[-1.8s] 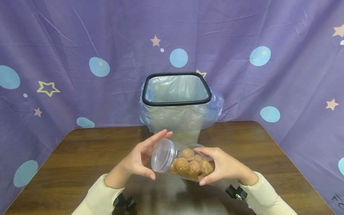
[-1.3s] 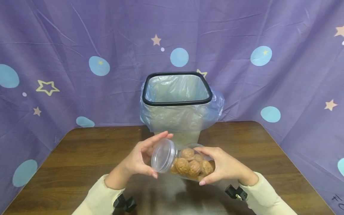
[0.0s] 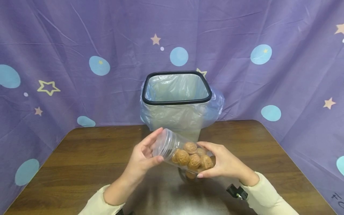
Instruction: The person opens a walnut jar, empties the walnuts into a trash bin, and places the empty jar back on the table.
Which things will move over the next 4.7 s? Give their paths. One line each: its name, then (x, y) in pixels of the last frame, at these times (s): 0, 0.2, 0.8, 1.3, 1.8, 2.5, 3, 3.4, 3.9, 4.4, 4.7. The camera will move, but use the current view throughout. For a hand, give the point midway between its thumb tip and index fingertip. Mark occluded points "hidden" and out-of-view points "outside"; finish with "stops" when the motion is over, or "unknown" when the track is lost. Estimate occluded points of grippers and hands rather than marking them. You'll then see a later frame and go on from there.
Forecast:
tall clear plastic jar: (188, 155) (189, 153) (196, 153) (202, 151) (206, 151) (209, 150) (209, 149) (209, 147) (209, 147) (212, 141) (216, 129)
small clear round jar lid: (162, 143) (159, 142) (152, 144) (148, 151) (148, 162) (148, 170) (149, 173) (149, 174) stops
bunch of brown walnuts: (193, 158) (195, 157) (201, 155) (207, 154) (212, 154) (215, 154) (215, 152) (215, 151) (214, 150) (218, 145) (221, 133)
left hand: (159, 142) (157, 141) (149, 144) (143, 150) (144, 161) (144, 168) (145, 171) (146, 171) (146, 171) (145, 167) (144, 159)
right hand: (192, 159) (194, 159) (200, 156) (207, 156) (211, 156) (214, 156) (215, 155) (215, 153) (214, 153) (218, 147) (222, 136)

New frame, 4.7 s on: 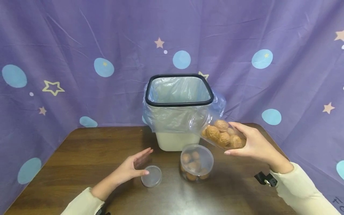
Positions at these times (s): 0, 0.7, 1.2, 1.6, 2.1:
tall clear plastic jar: (217, 131) (227, 103) (224, 88) (223, 77) (218, 73)
bunch of brown walnuts: (223, 135) (232, 106) (229, 91) (227, 80) (223, 75)
left hand: (145, 160) (133, 126) (137, 101) (144, 86) (149, 85)
right hand: (223, 138) (230, 110) (228, 97) (228, 86) (223, 81)

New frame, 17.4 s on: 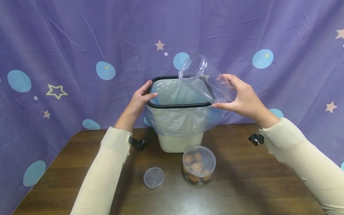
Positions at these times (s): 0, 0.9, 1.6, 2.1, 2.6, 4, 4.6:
tall clear plastic jar: (207, 82) (181, 141) (168, 176) (162, 173) (160, 170) (161, 156) (161, 156)
small clear round jar lid: (154, 178) (154, 178) (154, 178) (154, 178) (146, 171) (145, 166) (145, 166)
right hand: (212, 93) (184, 148) (166, 182) (159, 178) (157, 176) (166, 164) (186, 161)

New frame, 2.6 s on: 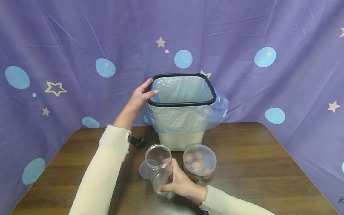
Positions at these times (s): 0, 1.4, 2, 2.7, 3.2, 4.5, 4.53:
tall clear plastic jar: (160, 169) (162, 155) stops
left hand: (151, 85) (145, 81) (141, 88) (153, 110) (171, 133) (189, 160) (189, 160)
right hand: (157, 175) (166, 163) (187, 160) (212, 155) (214, 158) (207, 162) (207, 162)

